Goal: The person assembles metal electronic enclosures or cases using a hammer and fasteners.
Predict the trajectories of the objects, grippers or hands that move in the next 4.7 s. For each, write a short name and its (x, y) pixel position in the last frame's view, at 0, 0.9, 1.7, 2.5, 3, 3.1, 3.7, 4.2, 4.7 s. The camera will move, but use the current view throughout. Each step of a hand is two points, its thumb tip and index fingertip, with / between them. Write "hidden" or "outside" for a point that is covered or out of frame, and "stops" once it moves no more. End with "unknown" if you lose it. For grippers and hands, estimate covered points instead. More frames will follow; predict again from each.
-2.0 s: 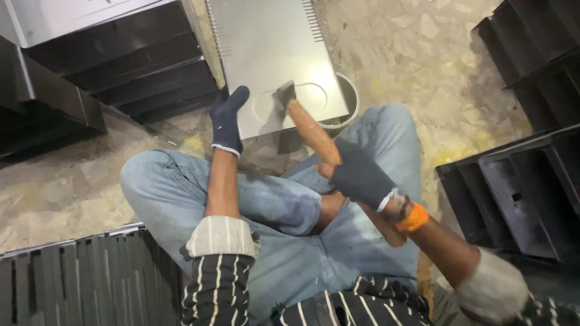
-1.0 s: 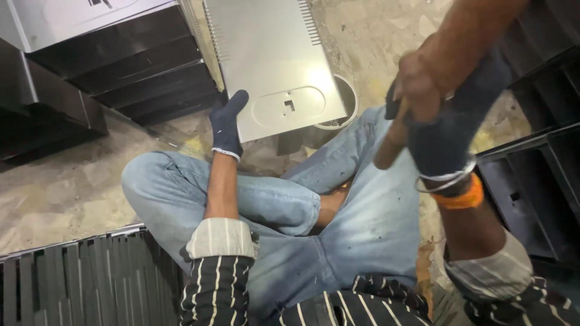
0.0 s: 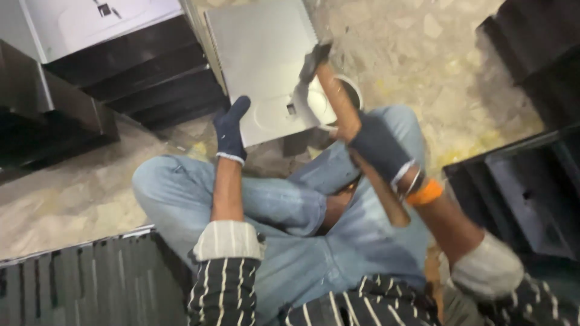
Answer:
wooden-handled hammer: (344, 113) hidden hidden (317, 58) stops
vented silver metal cover: (267, 71) (272, 63) outside outside outside outside outside (9, 5) outside
stack of metal covers: (145, 71) (145, 71) (145, 71) (120, 47) (124, 54) (124, 54) (100, 64) (67, 71) (79, 73)
left hand: (242, 103)/(238, 93) (241, 97)/(241, 89) outside (41, 37)/(2, 25) (146, 100)/(151, 95) (149, 102)/(150, 90) (119, 109)/(128, 90) (111, 115)/(121, 97) (197, 75)/(205, 77)
right hand: (330, 135)/(341, 134) (331, 77)/(325, 70) outside (200, 87)/(210, 73) (202, 89)/(199, 84) (202, 89)/(200, 85) (187, 104)/(191, 92) (163, 111)/(167, 95) (222, 54)/(219, 44)

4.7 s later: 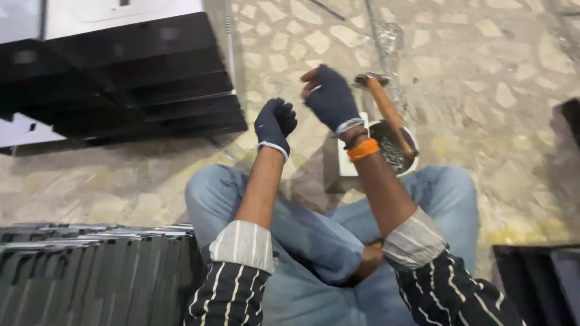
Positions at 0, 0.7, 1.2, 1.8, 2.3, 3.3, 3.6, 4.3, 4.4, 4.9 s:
left hand: (274, 102)/(280, 104) (317, 133)/(319, 124) (314, 134)/(316, 126) (312, 132)/(314, 124) (312, 131)/(315, 124) (315, 131)/(315, 122) (315, 131)/(316, 123) (314, 125)/(314, 115) (317, 119)/(316, 108) (558, 161)/(564, 156)
right hand: (306, 91)/(306, 82) (368, 151)/(371, 144) (364, 145)/(367, 144) (356, 146)/(355, 141) (349, 153)/(345, 135) (358, 136)/(355, 130) (357, 135)/(357, 123) (374, 139)/(378, 121) (389, 142)/(393, 127) outside

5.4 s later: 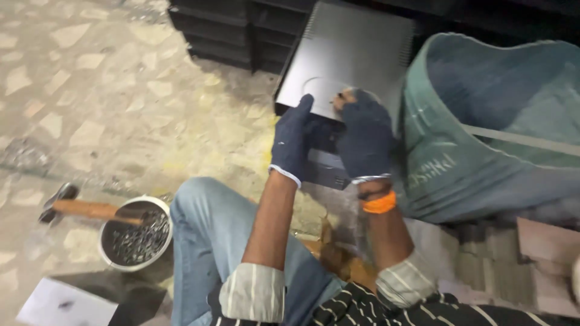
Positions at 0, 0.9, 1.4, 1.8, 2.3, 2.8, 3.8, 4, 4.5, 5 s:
vented silver metal cover: (349, 63) (221, 141) (96, 202) (2, 251) outside outside outside outside outside outside
left hand: (305, 101)/(319, 100) (137, 177)/(140, 165) (34, 253)/(25, 228) (34, 316)/(2, 294) outside outside outside outside outside outside
right hand: (343, 129)/(337, 100) (240, 219)/(268, 234) (180, 240)/(174, 242) (136, 229)/(128, 225) (49, 268)/(44, 257) (95, 281)/(74, 250) (94, 285)/(75, 250) (94, 287)/(73, 253) (98, 280)/(82, 252) (96, 278)/(81, 251)

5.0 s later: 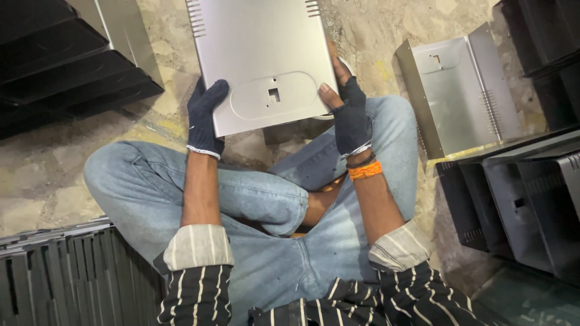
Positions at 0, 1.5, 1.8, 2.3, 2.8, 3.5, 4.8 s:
wooden-handled hammer: hidden (333, 54) (327, 37) (363, 69) (302, 139) (387, 89) (308, 133)
vented silver metal cover: (263, 54) (262, 40) (258, 41) (258, 41) (255, 40) (253, 47) (253, 39)
right hand: (322, 89)/(332, 58) (349, 57)/(350, 50) (335, 48)/(339, 44) (337, 88)/(353, 79) (297, 150)/(312, 139) (308, 126)/(333, 122) (295, 137)/(313, 138)

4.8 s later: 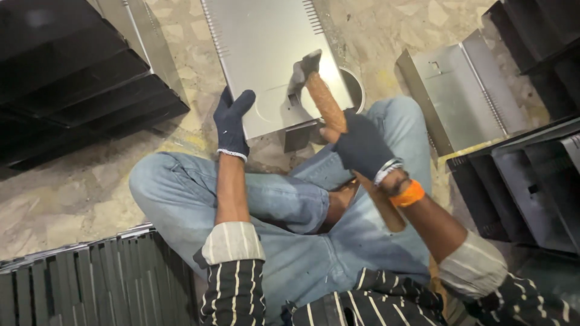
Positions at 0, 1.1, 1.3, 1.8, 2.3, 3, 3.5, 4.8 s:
wooden-handled hammer: (337, 125) (355, 44) (339, 59) (335, 58) (330, 57) stops
vented silver metal cover: (274, 54) (274, 62) (274, 62) (277, 59) outside (223, 17) (224, 32) (228, 33)
rectangular metal block: (300, 138) (300, 138) (300, 138) (300, 138) (300, 138) (300, 138) (300, 138) (291, 101)
left hand: (252, 96)/(243, 81) (248, 101)/(243, 88) (246, 101)/(241, 87) (245, 98)/(244, 88) (224, 59)/(237, 57) (213, 75)/(217, 66) (193, 66)/(200, 61) (269, 75)/(270, 65)
right hand: (321, 133)/(336, 135) (344, 49)/(352, 35) (328, 56)/(334, 44) (337, 62)/(332, 65) (251, 52)/(246, 16) (248, 25)/(228, 21) (260, 64)/(248, 53) (304, 84)/(298, 70)

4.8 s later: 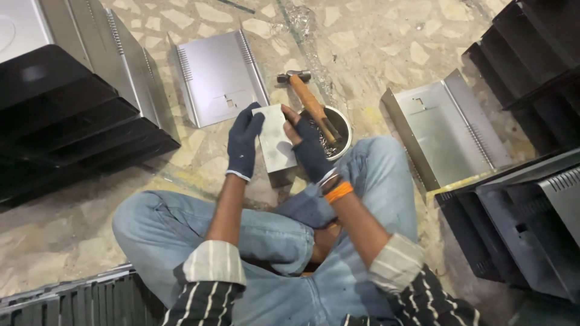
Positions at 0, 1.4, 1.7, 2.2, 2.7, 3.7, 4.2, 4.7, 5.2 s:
vented silver metal cover: (444, 131) (444, 131) (444, 131) (444, 131) (444, 131) (444, 131) (444, 131) (444, 131) (462, 116)
left hand: (254, 116)/(255, 106) (244, 130)/(249, 125) (244, 131)/(248, 125) (245, 133)/(245, 127) (245, 131)/(243, 122) (251, 134)/(248, 126) (250, 134)/(246, 126) (244, 112)/(241, 101) (414, 112)/(414, 98)
right hand: (286, 124)/(282, 110) (324, 92)/(340, 89) (319, 112)/(323, 95) (315, 116)/(323, 113) (324, 80)/(325, 78) (287, 140)/(288, 136) (283, 128)/(279, 119) (351, 100)/(356, 99) (435, 146)/(439, 143)

